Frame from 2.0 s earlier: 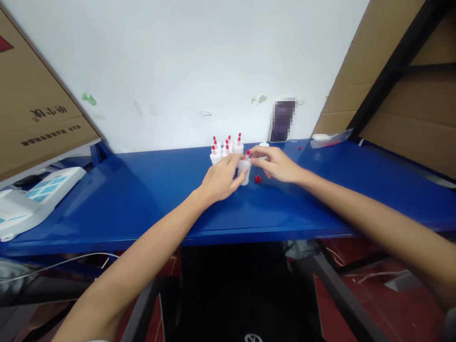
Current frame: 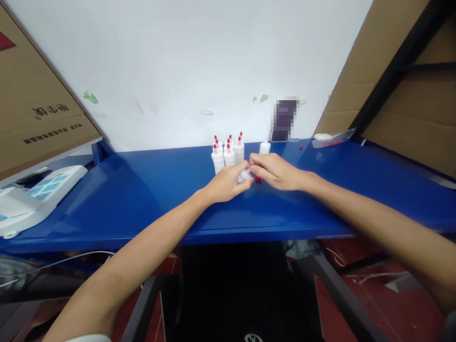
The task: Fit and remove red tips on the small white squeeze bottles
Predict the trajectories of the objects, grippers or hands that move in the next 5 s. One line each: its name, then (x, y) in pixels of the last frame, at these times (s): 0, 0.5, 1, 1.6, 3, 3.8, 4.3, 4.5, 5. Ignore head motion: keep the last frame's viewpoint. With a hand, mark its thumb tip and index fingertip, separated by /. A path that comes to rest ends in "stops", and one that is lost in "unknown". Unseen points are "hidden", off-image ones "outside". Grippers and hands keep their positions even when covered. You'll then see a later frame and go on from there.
white nozzle cap: (244, 175) (243, 168) (241, 169) (243, 167) (273, 160) (273, 158) hidden hidden hidden
left hand: (253, 180)/(250, 176) (246, 172)/(248, 169) (251, 173)/(249, 169) (255, 173)/(251, 166) (255, 176)/(255, 168) (249, 178)/(246, 178) (251, 180)/(252, 178) (252, 182)/(252, 179) (252, 182)/(251, 182)
right hand: (249, 168)/(261, 172) (256, 160)/(269, 168) (267, 174)/(272, 175) (262, 165)/(262, 172) (274, 157)/(276, 160) (246, 173)/(253, 178) (260, 163)/(272, 169) (266, 174)/(272, 176) (266, 176)/(259, 173)

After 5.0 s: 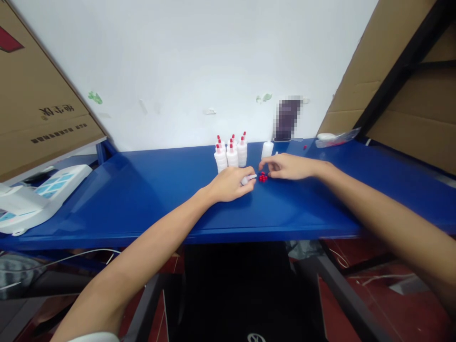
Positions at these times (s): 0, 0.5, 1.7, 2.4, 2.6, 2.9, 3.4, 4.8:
left hand: (254, 182)/(253, 182) (254, 182)/(253, 182) (255, 182)/(253, 182) (254, 182)/(253, 183) (254, 182)/(252, 183) (255, 182)/(252, 183) (254, 182)/(252, 183) (256, 181)/(256, 168)
right hand: (269, 176)/(261, 172) (266, 176)/(263, 175) (267, 174)/(267, 178) (272, 178)/(268, 179) (271, 175)/(268, 177) (273, 174)/(268, 175) (272, 176)/(268, 174) (251, 176)/(256, 177)

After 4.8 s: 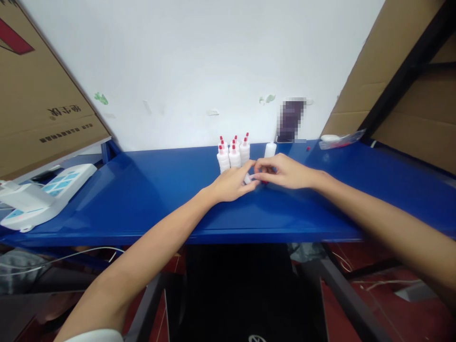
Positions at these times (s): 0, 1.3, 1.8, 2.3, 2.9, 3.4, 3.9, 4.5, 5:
white nozzle cap: (249, 179) (277, 158) (279, 158) (277, 157) (276, 159) (276, 159) (277, 158) stops
white nozzle cap: hidden hidden hidden (257, 295) hidden hidden hidden hidden (246, 176)
white nozzle cap: hidden hidden hidden (283, 318) (262, 286) (260, 290) (257, 285) (253, 278) (253, 278)
right hand: (254, 177)/(258, 179) (279, 150)/(281, 153) (279, 147)/(280, 152) (275, 151)/(276, 157) (272, 158)/(276, 164) (274, 158)/(276, 164) (261, 168)/(265, 175) (248, 177)/(250, 178) (254, 172)/(257, 177)

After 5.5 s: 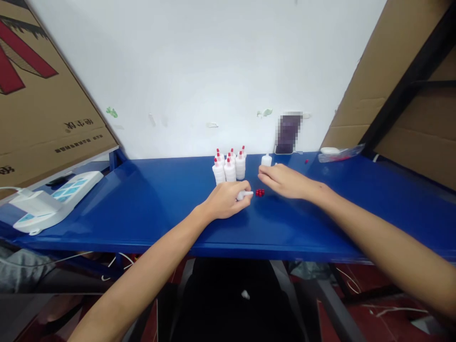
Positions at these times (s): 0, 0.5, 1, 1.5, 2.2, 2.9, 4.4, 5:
white nozzle cap: (243, 195) (243, 194) (243, 195) (242, 194) (242, 195) (242, 195) (265, 167) (275, 168)
left hand: (249, 196)/(248, 197) (250, 195)/(247, 196) (250, 195)/(247, 197) (250, 195)/(247, 195) (250, 195)/(247, 196) (251, 197)/(250, 193) (251, 194)/(248, 178) (246, 193)/(248, 180)
right hand: (258, 176)/(268, 182) (272, 186)/(268, 187) (273, 184)/(269, 187) (268, 186)/(267, 191) (268, 188)/(266, 192) (250, 194)/(257, 198) (259, 170)/(266, 174) (244, 190)/(253, 193)

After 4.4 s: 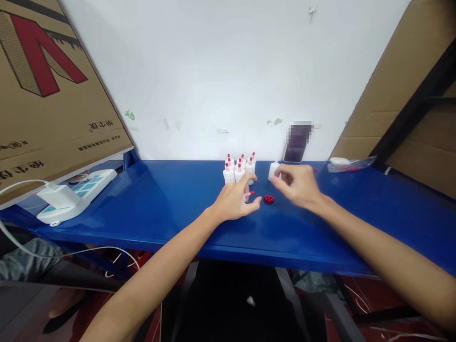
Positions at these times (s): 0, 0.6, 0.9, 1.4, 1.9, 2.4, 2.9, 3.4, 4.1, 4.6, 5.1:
white nozzle cap: (274, 174) (285, 175) (285, 175) (285, 175) (285, 175) (285, 175) (285, 175) hidden hidden hidden hidden
white nozzle cap: (247, 195) (248, 195) (250, 194) (252, 197) (253, 201) (252, 199) (294, 161) (284, 170) stops
left hand: (259, 200)/(256, 184) (254, 198)/(256, 185) (254, 196)/(253, 198) (260, 198)/(255, 199) (260, 203)/(255, 201) (259, 200)/(253, 197) (251, 193)/(250, 198) (257, 195)/(248, 207) (259, 199)/(256, 196) (251, 193)/(256, 191) (250, 194)/(253, 193)
right hand: (269, 176)/(275, 181) (253, 195)/(261, 198) (255, 195)/(265, 202) (278, 194)/(283, 195) (277, 196)/(278, 197) (265, 193)/(270, 196) (295, 154)/(296, 163) (287, 161)/(290, 166) (254, 197)/(263, 200) (260, 185)/(271, 195) (276, 192)/(275, 194)

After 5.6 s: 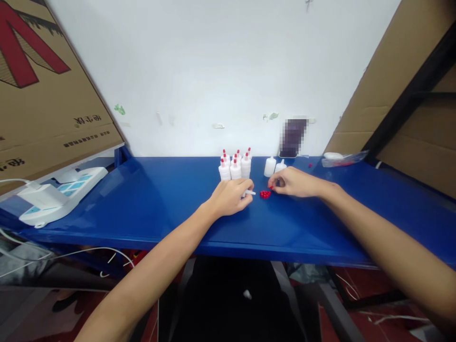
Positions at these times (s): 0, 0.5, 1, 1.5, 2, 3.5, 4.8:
white nozzle cap: (248, 193) (247, 193) (247, 194) (246, 192) (276, 153) (280, 164) (281, 163)
bottle-shaped stack of white nozzle caps: (236, 171) (236, 171) (236, 171) (236, 171) (236, 173) (252, 186) (246, 187)
left hand: (248, 193)/(250, 192) (248, 195)/(250, 193) (248, 195)/(248, 194) (250, 191)/(251, 183) (241, 180)/(233, 155) (257, 191)/(259, 181) (252, 192)/(255, 180)
right hand: (276, 189)/(269, 191) (275, 192)/(266, 190) (273, 195)/(270, 194) (252, 189)/(259, 194) (282, 158)/(284, 162) (283, 161)/(284, 166) (261, 173)/(273, 185)

